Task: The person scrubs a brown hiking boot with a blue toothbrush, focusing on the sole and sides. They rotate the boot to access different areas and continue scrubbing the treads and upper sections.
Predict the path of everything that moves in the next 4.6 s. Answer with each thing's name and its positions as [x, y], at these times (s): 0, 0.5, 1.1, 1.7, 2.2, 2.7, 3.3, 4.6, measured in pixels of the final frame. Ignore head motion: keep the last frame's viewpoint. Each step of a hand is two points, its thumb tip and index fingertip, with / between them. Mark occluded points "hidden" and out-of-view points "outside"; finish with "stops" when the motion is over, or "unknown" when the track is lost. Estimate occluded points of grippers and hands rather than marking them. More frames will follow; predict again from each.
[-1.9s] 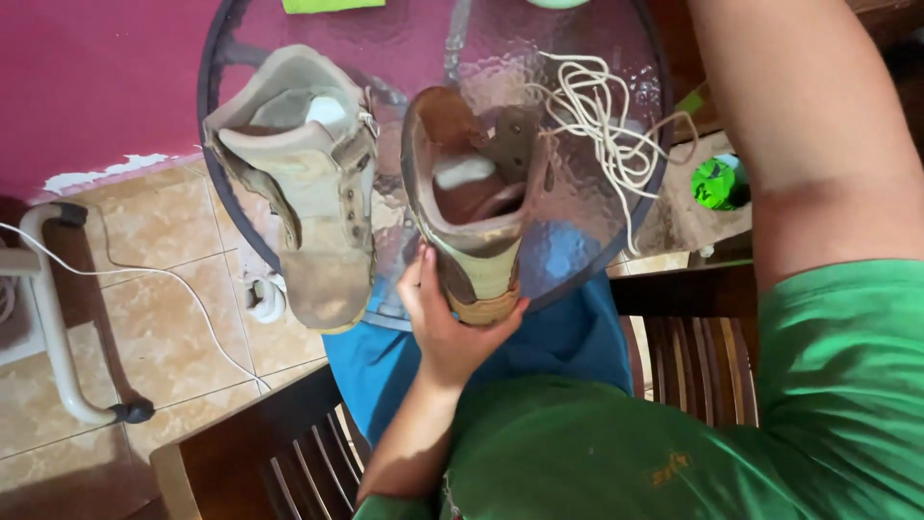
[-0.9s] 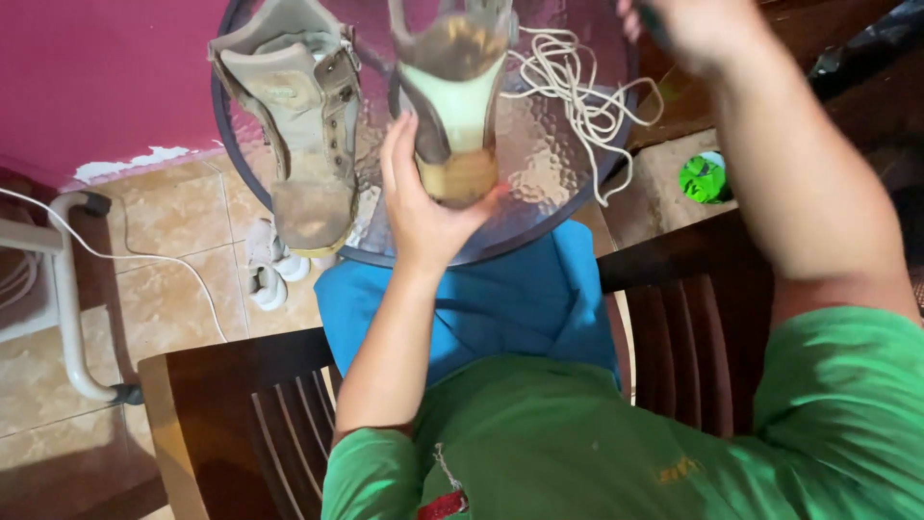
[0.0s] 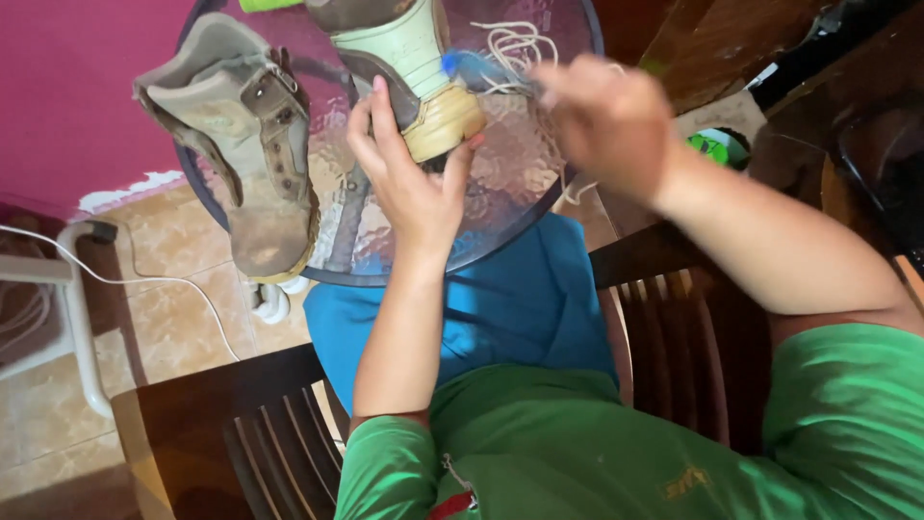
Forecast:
brown hiking boot with yellow sole: [404, 65] [397, 74] [399, 79] [429, 106] [430, 101] [396, 100] [360, 139] [366, 156]
blue toothbrush: [513, 81] [508, 91] [515, 74] [511, 117] [504, 109] [488, 179] [453, 215] [442, 218]
left hand: [471, 134]/[377, 85] [469, 134]/[369, 91] [469, 142]/[368, 99] [487, 194]/[413, 149] [490, 188]/[413, 141] [451, 192]/[359, 141] [404, 249]/[310, 201] [375, 283]/[303, 227]
right hand: [557, 93]/[526, 80] [561, 107]/[522, 101] [558, 95]/[527, 86] [564, 113]/[522, 122] [572, 116]/[527, 123] [540, 146]/[512, 156] [482, 205]/[466, 184] [470, 215]/[443, 204]

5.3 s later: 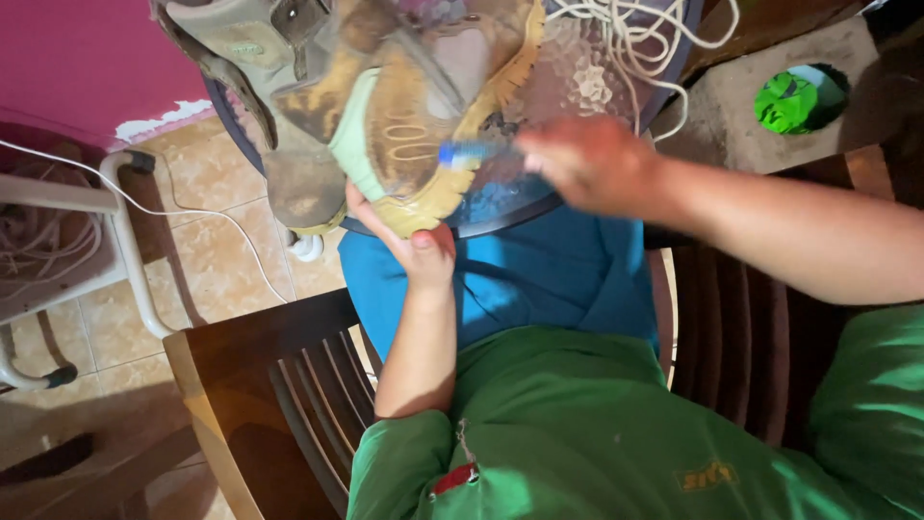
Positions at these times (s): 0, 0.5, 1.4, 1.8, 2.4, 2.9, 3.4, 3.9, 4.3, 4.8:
brown hiking boot with yellow sole: [411, 101] [406, 97] [406, 97] [427, 103] [438, 123] [474, 117] [450, 119] [433, 126] [429, 125] [420, 121]
blue toothbrush: [505, 149] [501, 152] [516, 132] [499, 210] [535, 126] [547, 197] [580, 141] [538, 192] [561, 131] [530, 189]
left hand: [425, 243]/[344, 176] [429, 238]/[342, 170] [440, 231]/[351, 171] [463, 237]/[357, 166] [478, 224]/[370, 148] [530, 223]/[402, 154] [501, 223]/[395, 151] [473, 228]/[383, 158] [469, 225]/[376, 163] [460, 219]/[371, 167]
right hand: [536, 172]/[511, 163] [540, 167]/[515, 156] [531, 169]/[508, 159] [531, 191]/[507, 185] [570, 135]/[561, 137] [578, 202]/[562, 193] [612, 162]/[595, 158] [583, 177]/[556, 187] [588, 153]/[567, 146] [563, 192]/[545, 193]

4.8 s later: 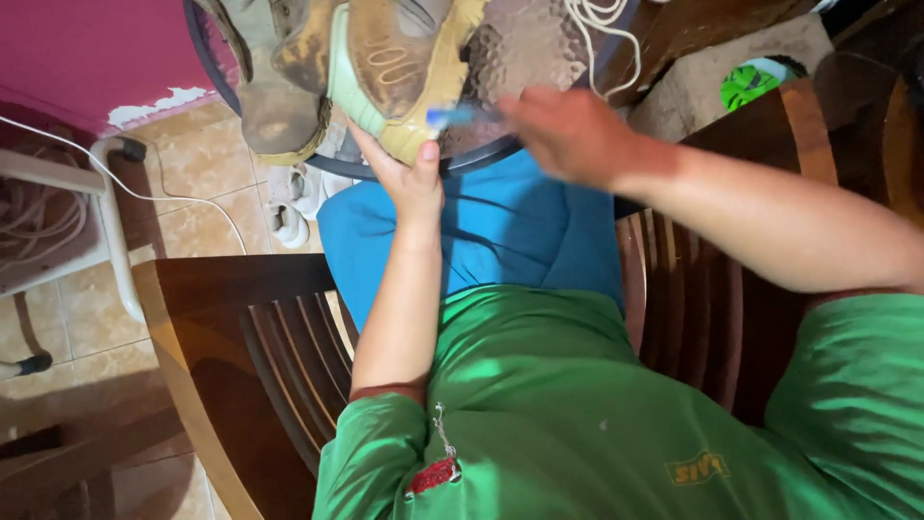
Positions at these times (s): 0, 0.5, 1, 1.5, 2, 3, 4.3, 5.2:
brown hiking boot with yellow sole: [390, 55] [393, 57] [391, 50] [387, 50] [412, 61] [406, 55] [404, 36] [403, 34]
blue toothbrush: [491, 116] [490, 115] [497, 98] [507, 70] [487, 125] [510, 58] [497, 94] [487, 85]
left hand: [426, 147]/[347, 109] [427, 153]/[350, 105] [429, 150]/[355, 95] [419, 147]/[358, 94] [440, 153]/[366, 90] [417, 154]/[381, 93] [402, 126]/[356, 88] [401, 127]/[352, 95]
right hand: [522, 118]/[506, 121] [519, 121]/[501, 117] [520, 113]/[505, 116] [534, 91]/[517, 99] [525, 112]/[505, 114] [533, 80]/[527, 89] [527, 107]/[502, 83] [518, 89]/[524, 109]

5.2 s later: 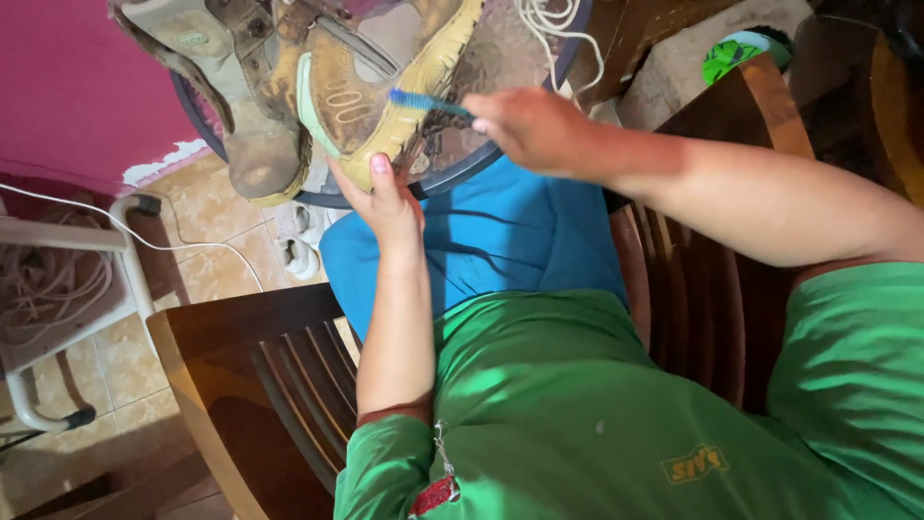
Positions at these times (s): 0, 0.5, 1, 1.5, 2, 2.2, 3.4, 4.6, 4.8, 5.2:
blue toothbrush: [453, 108] [470, 82] [490, 45] [498, 67] [535, 3] [513, 50] [492, 75] [485, 86] [512, 18] [518, 15]
left hand: [376, 159]/[330, 134] [366, 153]/[338, 129] [374, 157]/[342, 133] [372, 161]/[331, 124] [358, 155]/[321, 111] [359, 159]/[321, 112] [357, 167]/[314, 130] [365, 164]/[310, 131] stops
right hand: [484, 108]/[492, 126] [489, 99]/[486, 115] [511, 72]/[514, 69] [530, 67]/[519, 72] [559, 40]/[541, 32] [551, 54]/[537, 70] [525, 82]/[513, 77] [513, 89]/[497, 78] [534, 54]/[527, 47] [534, 46]/[525, 29]

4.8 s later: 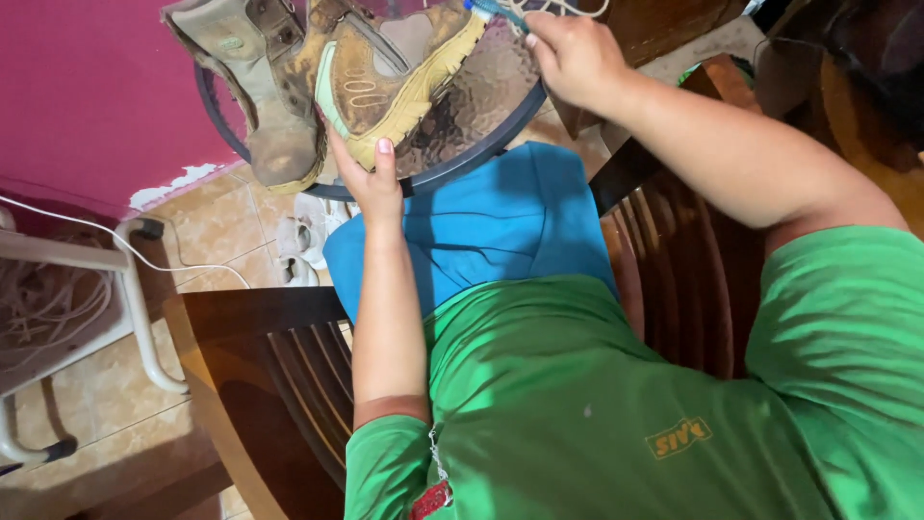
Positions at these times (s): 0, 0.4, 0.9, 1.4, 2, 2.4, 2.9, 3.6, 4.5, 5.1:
brown hiking boot with yellow sole: [383, 69] [382, 69] [381, 69] [384, 68] [412, 24] [422, 12] [426, 5] outside [327, 98] [318, 132]
blue toothbrush: [514, 17] [519, 15] [511, 35] [512, 32] [548, 2] [548, 15] [549, 14] outside [489, 86] [476, 107]
left hand: [383, 142]/[331, 116] [383, 138]/[330, 113] [383, 139]/[335, 111] [382, 136]/[331, 111] [336, 78]/[327, 48] [372, 36]/[348, 46] [441, 18]/[363, 26] outside/[416, 15] [419, 93]/[428, 112] [408, 120]/[401, 127]
right hand: [534, 48]/[527, 43] [533, 42]/[525, 28] [527, 53]/[523, 42] [532, 40]/[534, 44] [532, 53]/outside [522, 58]/outside [521, 61]/outside outside [524, 83]/[517, 81] [502, 106]/[495, 103]

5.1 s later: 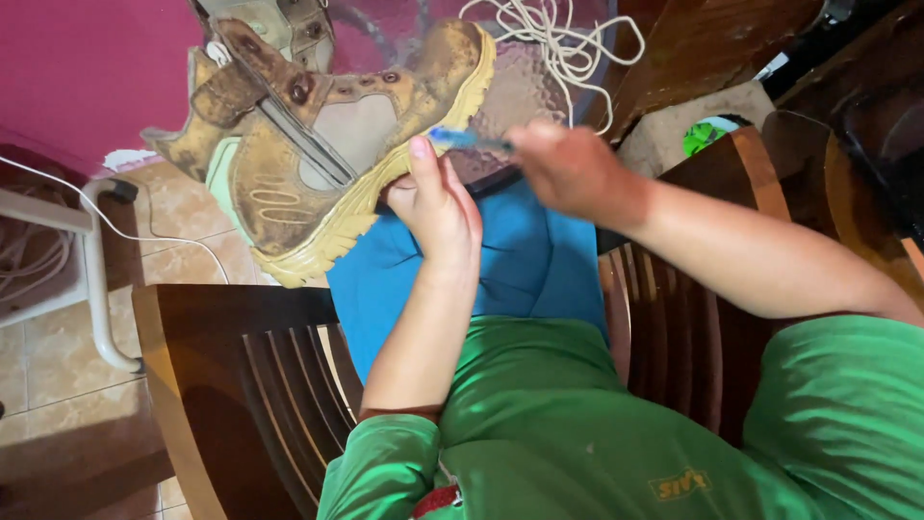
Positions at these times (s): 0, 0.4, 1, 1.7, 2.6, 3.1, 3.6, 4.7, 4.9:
brown hiking boot with yellow sole: [325, 144] [322, 142] [311, 158] [286, 173] [282, 175] [291, 186] [301, 193] [286, 180] [279, 176]
blue toothbrush: [495, 144] [508, 111] [518, 138] [549, 112] [493, 191] [528, 134] [514, 166] [537, 178] [548, 142]
left hand: [422, 146]/[413, 151] [412, 146]/[400, 153] [386, 164]/[372, 152] [350, 202]/[346, 149] [400, 185]/[373, 181] [399, 182]/[396, 192] [411, 201]/[393, 177] [325, 227]/[331, 159] [314, 236]/[322, 159]
right hand: [522, 149]/[515, 144] [525, 139]/[518, 120] [531, 149]/[523, 128] [567, 135]/[543, 120] [528, 176]/[523, 164] [546, 154]/[538, 132] [537, 159]/[535, 154] [560, 178]/[552, 165] [565, 162]/[547, 159]

